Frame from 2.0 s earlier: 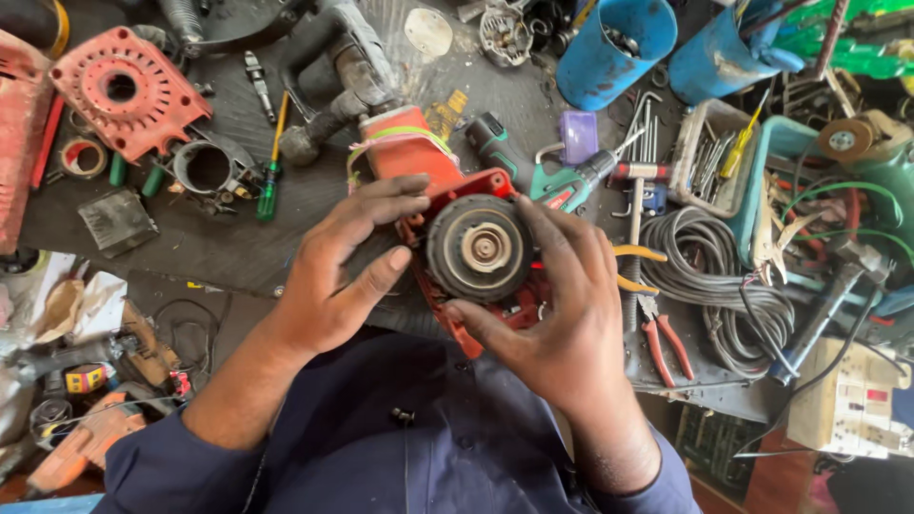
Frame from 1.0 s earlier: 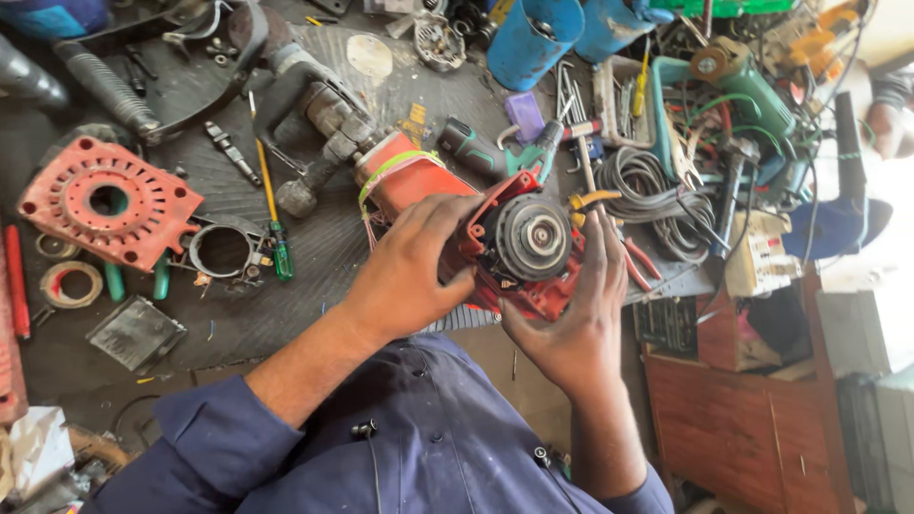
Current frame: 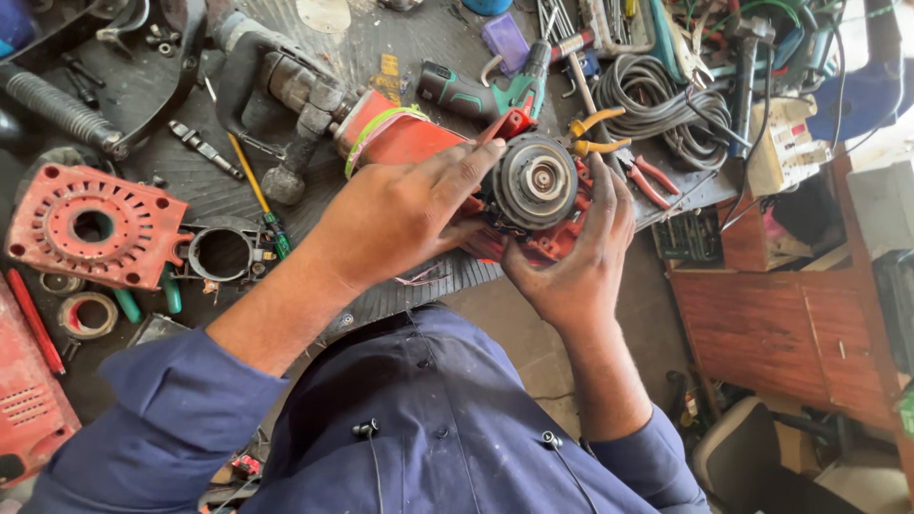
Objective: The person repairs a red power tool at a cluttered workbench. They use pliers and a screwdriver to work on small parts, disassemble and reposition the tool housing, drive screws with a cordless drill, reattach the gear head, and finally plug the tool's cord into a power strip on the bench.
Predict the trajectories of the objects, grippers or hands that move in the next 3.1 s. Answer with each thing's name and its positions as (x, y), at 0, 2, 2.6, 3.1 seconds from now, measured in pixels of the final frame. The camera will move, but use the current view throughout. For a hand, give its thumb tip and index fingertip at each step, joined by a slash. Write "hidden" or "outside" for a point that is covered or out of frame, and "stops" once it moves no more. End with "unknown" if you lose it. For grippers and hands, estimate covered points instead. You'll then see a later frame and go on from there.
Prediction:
red demolition hammer body: (403, 146) (426, 187) stops
red vented motor cover: (97, 228) hidden (540, 181) (512, 198)
right hand: (515, 243)/(600, 158) (551, 289)/(657, 198) (707, 256)/(720, 165) (665, 201)/(596, 169)

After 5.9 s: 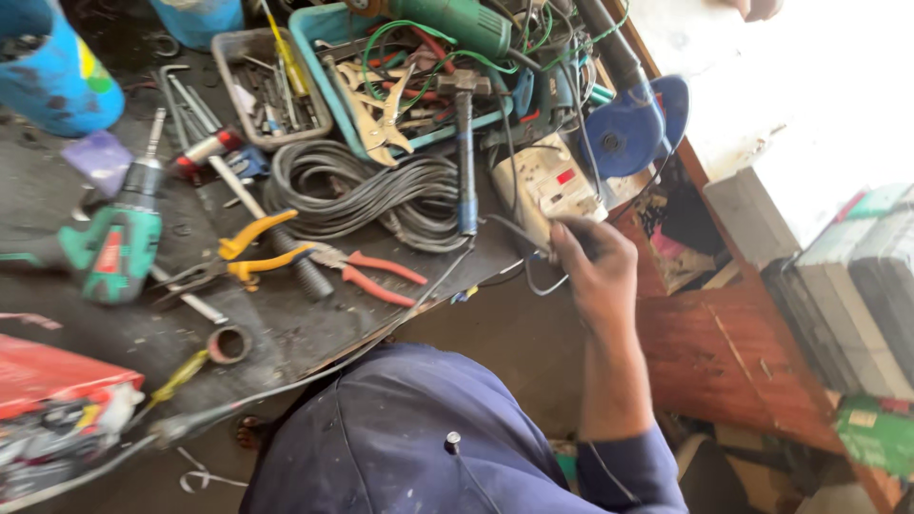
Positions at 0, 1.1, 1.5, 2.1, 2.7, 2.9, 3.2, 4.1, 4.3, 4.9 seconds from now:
grey power cord: (407, 317) (433, 286) stops
right hand: (549, 227)/(547, 217) (476, 321)/(476, 319) (478, 333)/(478, 324) (552, 171)/(553, 164) (543, 172)/(550, 169) (537, 169)/(544, 166) (538, 166)/(544, 161) (529, 166)/(537, 160) stops

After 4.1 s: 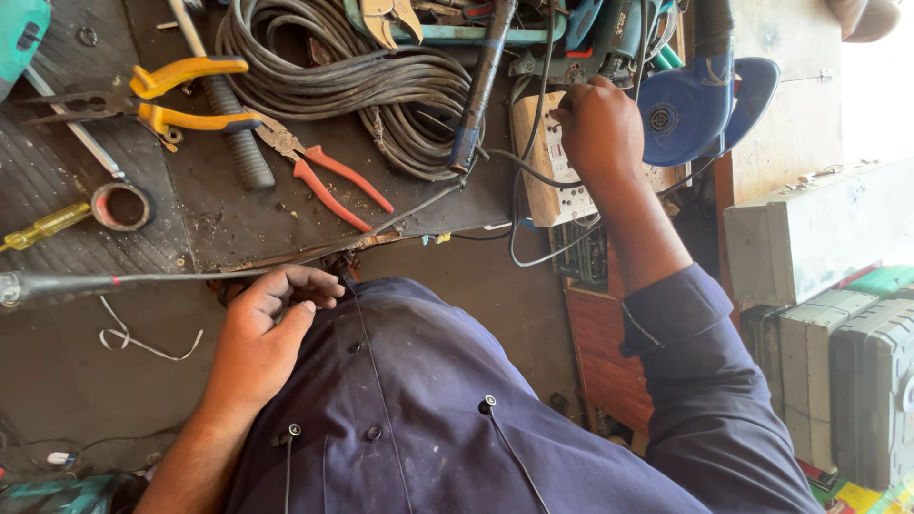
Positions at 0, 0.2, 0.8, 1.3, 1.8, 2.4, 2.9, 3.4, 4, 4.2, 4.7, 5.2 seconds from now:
grey power cord: (407, 217) (407, 216) (409, 216) (407, 209) (394, 223) (321, 224) stops
left hand: (312, 304)/(331, 284) (311, 306)/(332, 286) (308, 306)/(329, 285) (258, 305)/(278, 282) outside outside unknown
right hand: (555, 114)/(567, 109) (558, 116)/(570, 109) (557, 115)/(570, 110) (567, 97)/(578, 90) (570, 87)/(591, 83) (291, 115)/(296, 95) (307, 213)/(325, 202) (195, 223)/(202, 198) unknown

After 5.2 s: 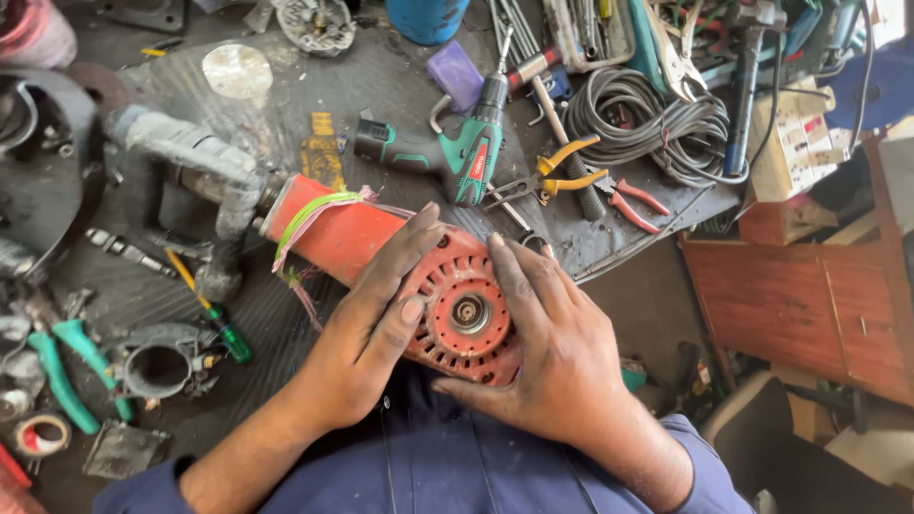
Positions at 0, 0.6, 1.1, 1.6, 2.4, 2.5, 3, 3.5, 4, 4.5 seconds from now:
red demolition hammer body: (340, 236) (319, 246) (343, 244) (343, 244) (343, 244) (340, 248) (347, 243) (360, 243) (366, 247) (375, 275)
red vented motor cover: (463, 308) (457, 315) (466, 306) (466, 306) (466, 306) (464, 310) (467, 316) (471, 317) (476, 320) (478, 323)
green cordless drill: (460, 154) (460, 154) (464, 145) (475, 131) (196, 497) outside (265, 487) (416, 478) (405, 481) (220, 296)
left hand: (417, 305)/(432, 235) (356, 345)/(346, 296) (280, 347)/(275, 322) (321, 375)/(327, 364) (161, 464)/(256, 463) outside/(278, 510) outside/(302, 465) outside/(388, 450) outside/(396, 423) (306, 385)/(298, 208)
right hand: (439, 388)/(498, 236) (479, 378)/(528, 285) (499, 115)/(525, 89) (472, 111)/(494, 73) (467, 406)/(599, 261) (448, 389)/(593, 270) (443, 369)/(588, 275) (434, 380)/(547, 273) (437, 382)/(527, 268) (440, 371)/(520, 263)

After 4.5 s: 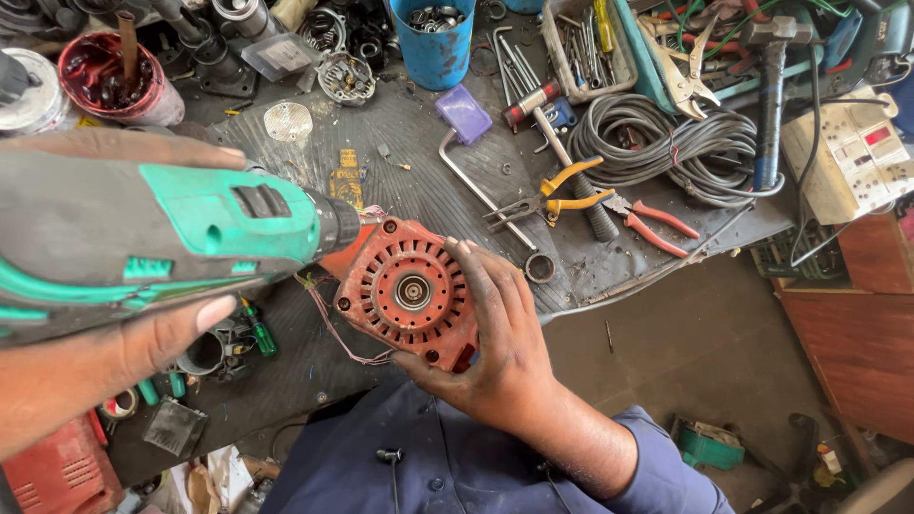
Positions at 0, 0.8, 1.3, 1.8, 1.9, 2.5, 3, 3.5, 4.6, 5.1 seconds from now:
red demolition hammer body: (340, 257) (384, 270) (358, 201) (359, 195) (359, 195) (362, 220) (319, 245) (453, 374) stops
red vented motor cover: (411, 293) (412, 287) (415, 289) (487, 266) (487, 266) (430, 284) (431, 280) (442, 313) stops
green cordless drill: (179, 236) (293, 223) (233, 220) (658, 213) (674, 190) (645, 108) (652, 114) stops
large silver hex key: (478, 191) (478, 191) (478, 191) (478, 191) (478, 191) (478, 191) (461, 174) (462, 141) (678, 287) (705, 243)
black round cap: hidden hidden hidden hidden hidden hidden hidden hidden (48, 354) (415, 295)
left hand: (225, 305)/(226, 166) (307, 269)/(340, 214) (287, 281)/(307, 168) (507, 328)/(504, 206) (468, 321)/(416, 218) (479, 339)/(397, 262) (468, 329)/(412, 288) (316, 395)/(298, 383) (174, 345)/(116, 329) (420, 333)/(412, 303)
right hand: (403, 354)/(460, 245) (407, 367)/(487, 246) (407, 376)/(465, 251) (597, 261)/(611, 204) (629, 224)/(645, 180) (665, 148)/(654, 96) (463, 198)/(486, 173) (508, 136)/(503, 127) (719, 272)/(758, 254) (759, 243)/(787, 205)

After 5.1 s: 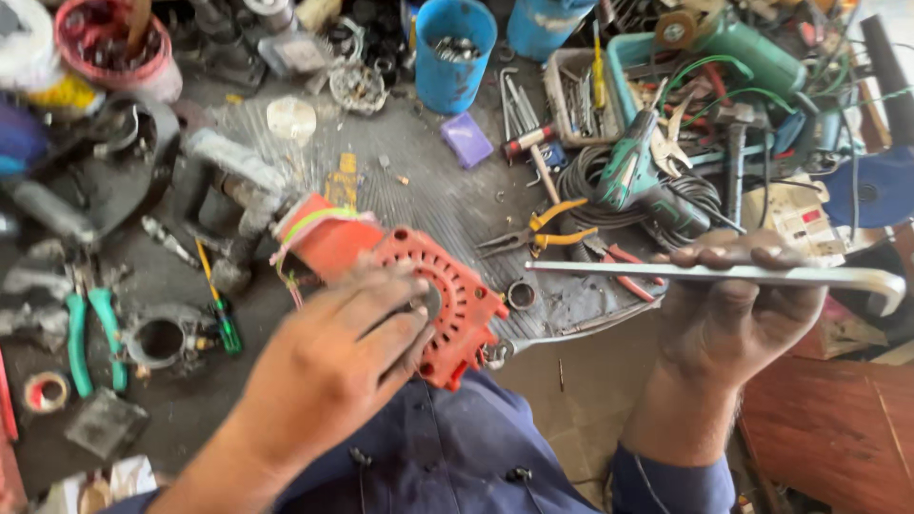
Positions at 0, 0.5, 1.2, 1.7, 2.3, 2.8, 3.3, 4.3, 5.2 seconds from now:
large silver hex key: (721, 274) (546, 287) (553, 497) hidden (557, 349) (532, 366) hidden hidden hidden
left hand: (423, 341)/(422, 310) (453, 285)/(438, 253) (526, 328)/(429, 172) (704, 328)/(711, 231) (602, 184)/(520, 160) (532, 320)/(520, 250) (768, 80)/(670, 54) (623, 228)/(662, 162) (631, 302)/(627, 164)
right hand: (740, 288)/(763, 258) (464, 239)/(449, 200) (431, 283)/(416, 275) (418, 284)/(405, 248) (421, 301)/(405, 259) (424, 299)/(411, 267) (426, 310)/(416, 275) (391, 342)/(364, 313) (417, 332)/(379, 309)

